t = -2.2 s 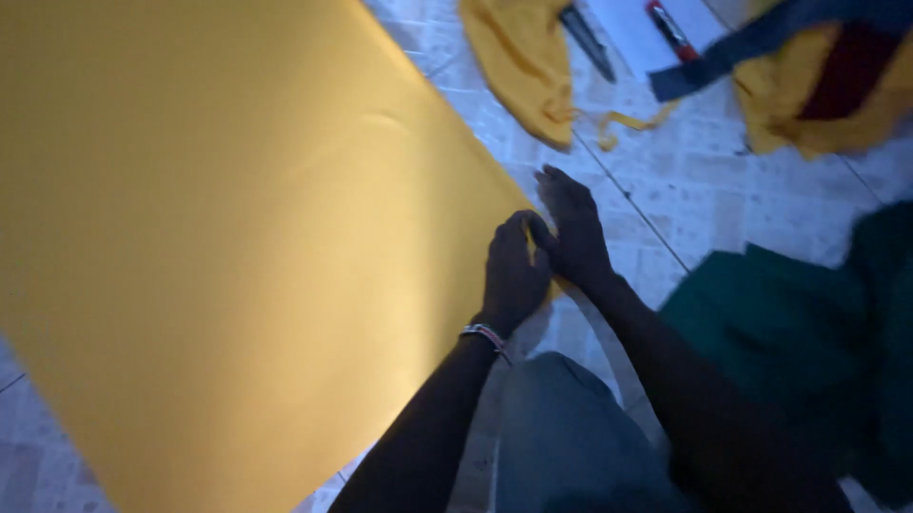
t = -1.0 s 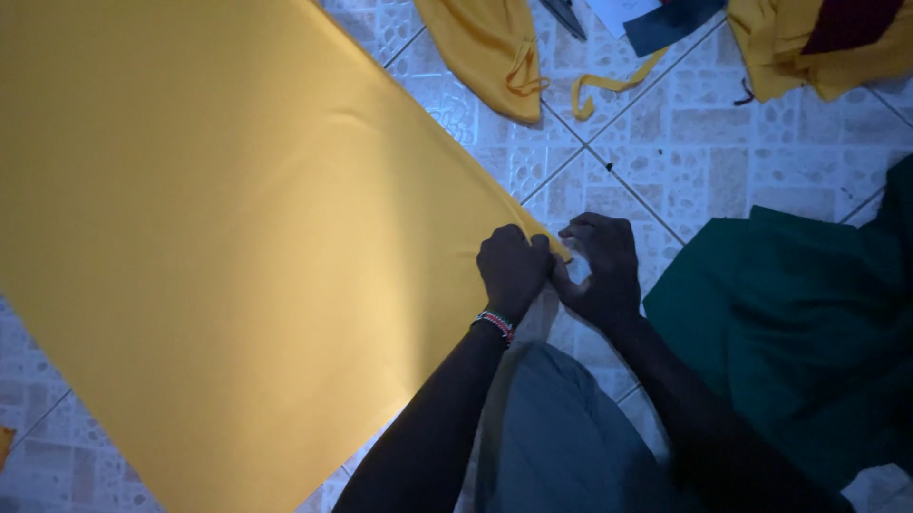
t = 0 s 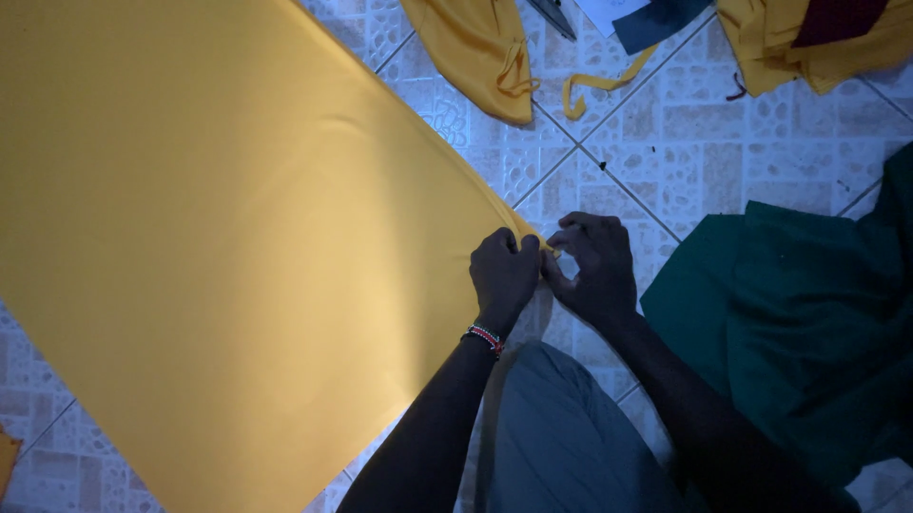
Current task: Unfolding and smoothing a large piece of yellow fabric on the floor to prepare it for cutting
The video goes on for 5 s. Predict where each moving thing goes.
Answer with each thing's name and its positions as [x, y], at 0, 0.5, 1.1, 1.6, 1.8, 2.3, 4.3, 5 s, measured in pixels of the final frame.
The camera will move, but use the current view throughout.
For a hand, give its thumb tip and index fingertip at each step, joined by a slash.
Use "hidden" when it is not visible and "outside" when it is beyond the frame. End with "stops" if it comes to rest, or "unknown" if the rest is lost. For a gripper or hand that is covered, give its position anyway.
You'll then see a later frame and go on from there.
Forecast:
flat folded yellow fabric sheet: [193, 192] [193, 192] [192, 190] [194, 189] [197, 185] [191, 193] outside outside
right hand: [548, 252]/[556, 247] [550, 254]/[559, 247] [551, 259]/[552, 256] [581, 248]/[574, 240] [569, 246]/[568, 241] [545, 260]/[548, 256] unknown

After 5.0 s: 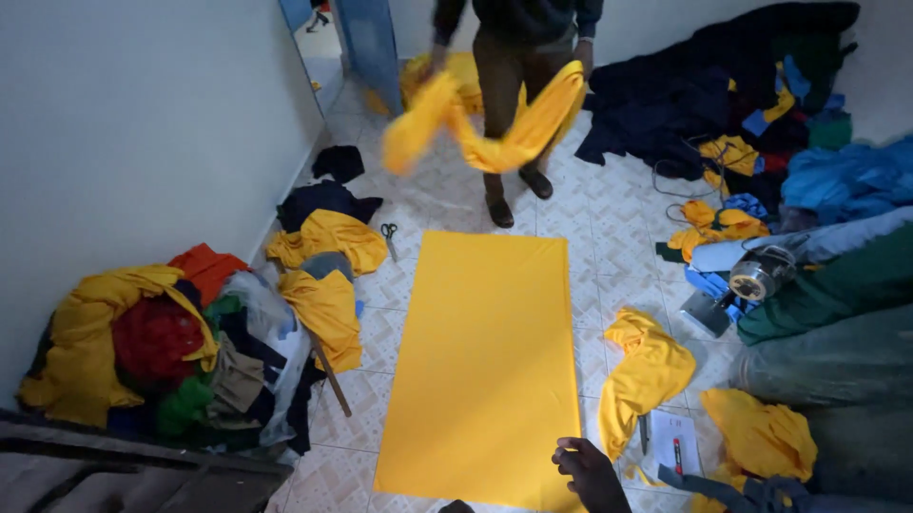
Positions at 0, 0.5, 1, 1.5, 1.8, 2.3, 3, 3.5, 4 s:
large yellow fabric piece: [492, 150] [492, 150] [498, 192] [559, 249] [588, 253] [564, 272] [592, 278] [568, 253] [560, 253]
right hand: [560, 454]/[557, 447] [532, 397]/[525, 385] [401, 301]/[447, 263] [571, 411]/[596, 395] [623, 429]/[624, 419] [574, 455]/[572, 459] [631, 443]/[628, 452] [600, 452]/[597, 466] [592, 481]/[586, 485]

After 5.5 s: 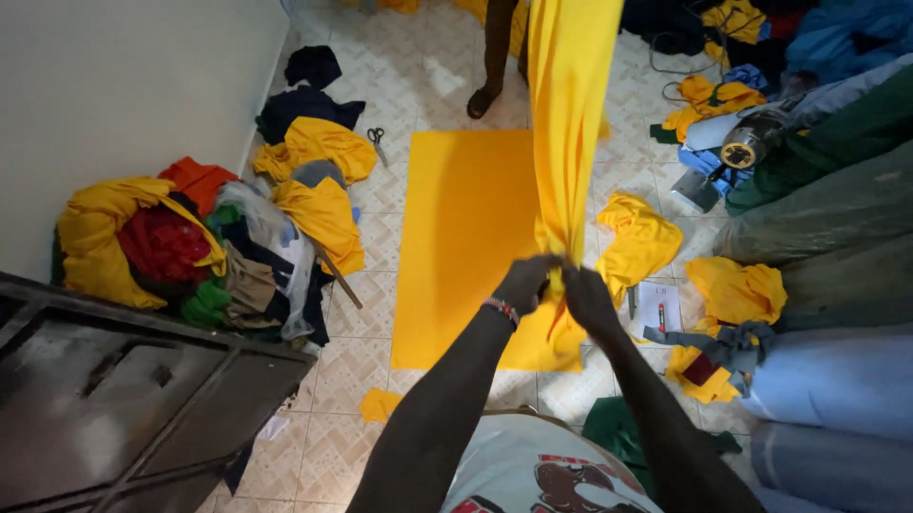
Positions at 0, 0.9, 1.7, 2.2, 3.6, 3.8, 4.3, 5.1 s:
large yellow fabric piece: [568, 100] [560, 133] [533, 176] [531, 185] [538, 173] [535, 177] [567, 171] [531, 168]
left hand: [562, 259]/[553, 270] [425, 316]/[424, 313] [459, 345]/[464, 344] [569, 301]/[555, 295] [496, 309]/[491, 308] [514, 309]/[507, 310] [515, 291]/[512, 298] [548, 288]/[542, 303]
right hand: [567, 273]/[563, 268] [648, 274]/[657, 272] [636, 327]/[635, 311] [568, 338]/[561, 322] [598, 293]/[595, 293] [612, 312]/[612, 310] [637, 283]/[639, 288] [555, 284]/[552, 288]

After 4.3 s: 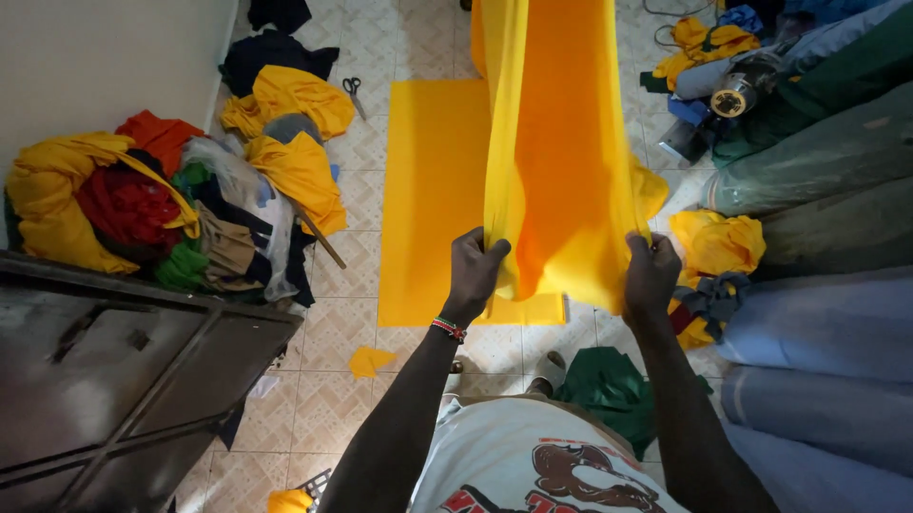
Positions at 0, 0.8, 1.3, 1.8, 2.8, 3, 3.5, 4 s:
large yellow fabric piece: [564, 114] [527, 110] [507, 119] [509, 125] [501, 123] [497, 125] [500, 125] [507, 121]
left hand: [509, 244]/[506, 251] [543, 240]/[536, 255] [528, 250]/[528, 256] [520, 254]/[524, 251] [510, 256]/[518, 251] [507, 257]/[515, 249] [513, 258]/[517, 247] [523, 248]/[530, 249]
right hand: [633, 233]/[635, 238] [551, 235]/[548, 239] [540, 263]/[536, 250] [534, 271]/[524, 253] [516, 266]/[513, 260] stops

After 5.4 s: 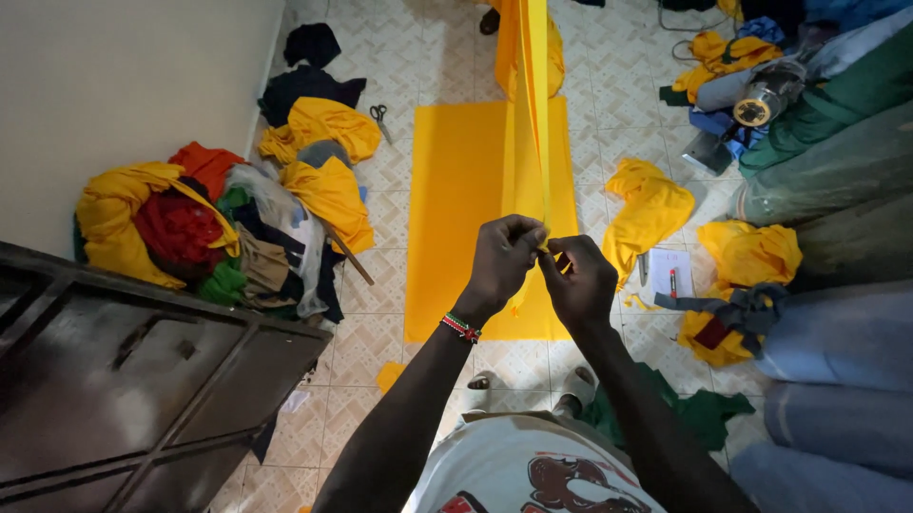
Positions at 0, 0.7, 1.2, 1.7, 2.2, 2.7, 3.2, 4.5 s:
large yellow fabric piece: [528, 114] [523, 115] [521, 62] [420, 67] [487, 186] [496, 260] [497, 285] [498, 298]
left hand: [541, 228]/[545, 229] [543, 219]/[542, 225] [445, 264]/[458, 281] [333, 466]/[340, 474] [346, 248]/[348, 250] [395, 294]/[396, 296] [407, 307]/[406, 309] [402, 341]/[404, 337]
right hand: [541, 247]/[547, 246] [548, 236]/[555, 238] [550, 199]/[532, 229] [549, 247]/[543, 198] [617, 219]/[621, 233] [590, 268]/[596, 282] [579, 288]/[581, 296] [587, 329]/[593, 331]

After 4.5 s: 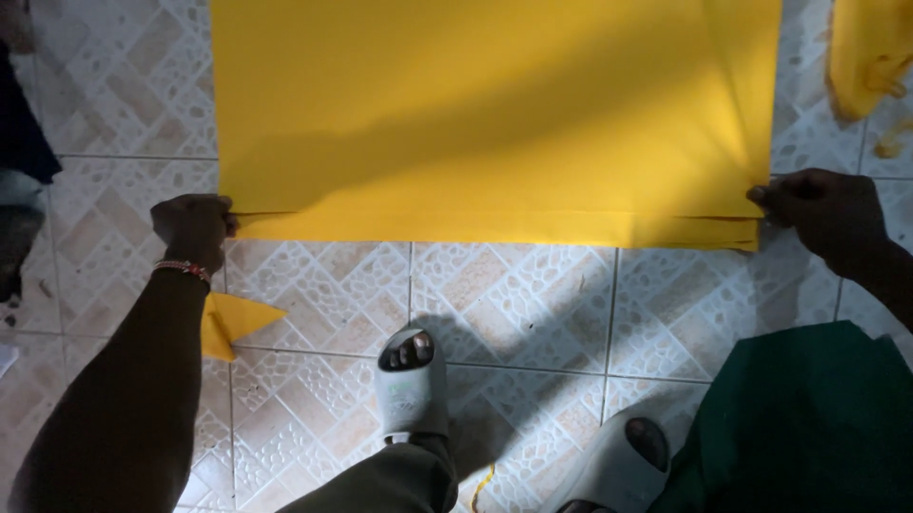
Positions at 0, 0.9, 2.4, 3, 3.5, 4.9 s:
large yellow fabric piece: [492, 86] [490, 103] [490, 112] [493, 109] [500, 95] outside
left hand: [227, 209]/[226, 201] [235, 212]/[229, 208] [232, 222]/[227, 221] [216, 224]/[221, 219] [474, 174]/[501, 140] [697, 236]/[694, 148]
right hand: [753, 192]/[769, 198] [753, 223]/[760, 228] [750, 238]/[762, 237] [750, 239]/[761, 241] [744, 248]/[759, 250] [696, 83]/[755, 23]

